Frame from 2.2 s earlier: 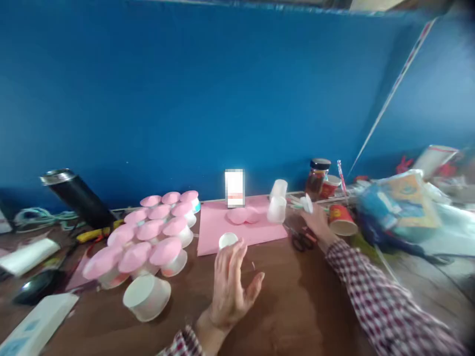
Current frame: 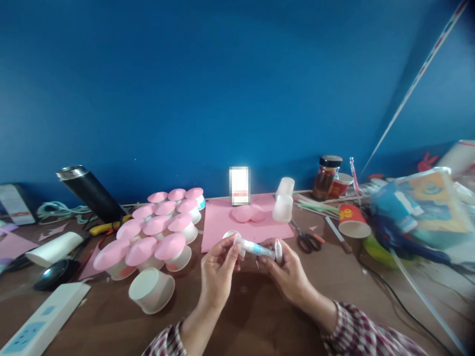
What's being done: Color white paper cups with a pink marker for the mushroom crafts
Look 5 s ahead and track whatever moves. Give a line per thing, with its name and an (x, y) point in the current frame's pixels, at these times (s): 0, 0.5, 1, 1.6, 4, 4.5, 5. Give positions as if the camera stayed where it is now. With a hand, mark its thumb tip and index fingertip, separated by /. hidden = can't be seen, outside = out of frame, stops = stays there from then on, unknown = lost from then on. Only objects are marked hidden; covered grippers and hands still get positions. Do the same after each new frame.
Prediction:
pink marker with white barrel: (278, 251) (282, 253) (278, 253) (319, 216) (297, 251) (261, 229) (260, 229)
white and blue glue stick: (255, 248) (259, 251) (259, 251) (310, 215) (305, 220) stops
left hand: (239, 244)/(237, 238) (244, 248)/(241, 244) (246, 251)/(240, 242) (255, 264)/(252, 250) (216, 247)/(218, 237) (241, 247)/(223, 236) (230, 238)/(228, 232)
right hand: (260, 255)/(262, 251) (262, 255)/(261, 253) (261, 257)/(256, 255) (313, 218)/(316, 220) (272, 239)/(266, 241) (250, 229)/(255, 237) (251, 234)/(250, 235)

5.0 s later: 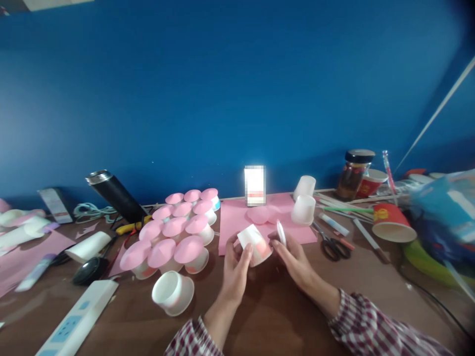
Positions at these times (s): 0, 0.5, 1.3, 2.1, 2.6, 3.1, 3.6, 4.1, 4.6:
white paper cup with pink coloring: (255, 245) (254, 243) (253, 244) (255, 246) (251, 247) (248, 245) stops
pink marker with white barrel: (281, 233) (277, 235) (277, 237) (276, 235) (270, 236) (273, 243) stops
left hand: (249, 243)/(246, 235) (241, 239)/(251, 234) (243, 238)/(253, 233) (250, 246)/(247, 235) (241, 241)/(243, 234) (236, 238)/(247, 235) stops
right hand: (272, 239)/(270, 239) (270, 243)/(268, 238) (271, 245)/(268, 241) (274, 242)/(273, 247) (273, 240)/(274, 247) (277, 237)/(272, 256) (269, 244)/(268, 245) stops

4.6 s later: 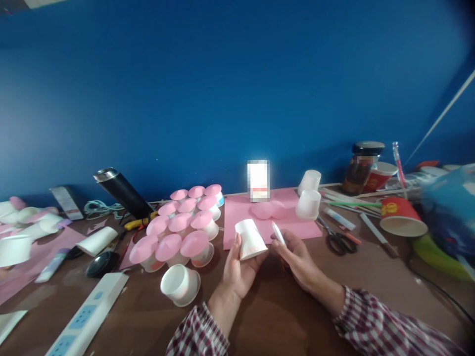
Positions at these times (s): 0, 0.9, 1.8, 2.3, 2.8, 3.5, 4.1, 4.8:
pink marker with white barrel: (278, 234) (275, 231) hidden hidden (271, 233) (285, 244) (292, 261) (291, 259)
left hand: (239, 232)/(248, 228) (238, 233)/(254, 231) (238, 232)/(248, 229) (238, 233)/(247, 228) (239, 234)/(248, 231) (243, 231)/(258, 232) (249, 234)/(260, 232) (249, 236)/(260, 236)

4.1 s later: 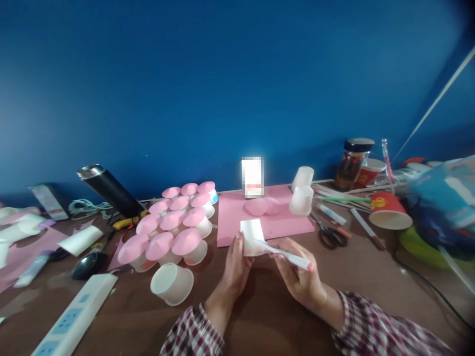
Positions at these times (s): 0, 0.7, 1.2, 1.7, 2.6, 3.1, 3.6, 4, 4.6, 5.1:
pink marker with white barrel: (285, 256) (284, 254) (284, 255) (284, 255) (288, 250) (292, 246) stops
right hand: (277, 252)/(268, 250) (271, 251)/(267, 251) (271, 252)/(266, 252) (271, 251)/(267, 251) (276, 246)/(272, 246) (278, 241)/(275, 241) stops

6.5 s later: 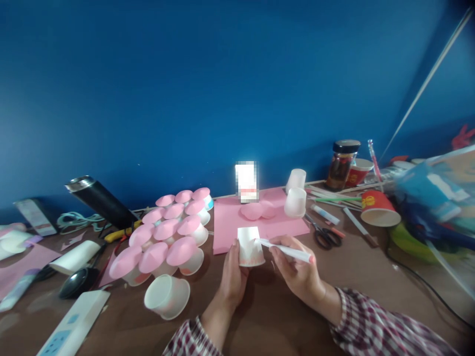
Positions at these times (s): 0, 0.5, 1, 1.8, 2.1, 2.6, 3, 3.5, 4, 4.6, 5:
pink marker with white barrel: (287, 251) (284, 258) (283, 258) (282, 259) (282, 258) stops

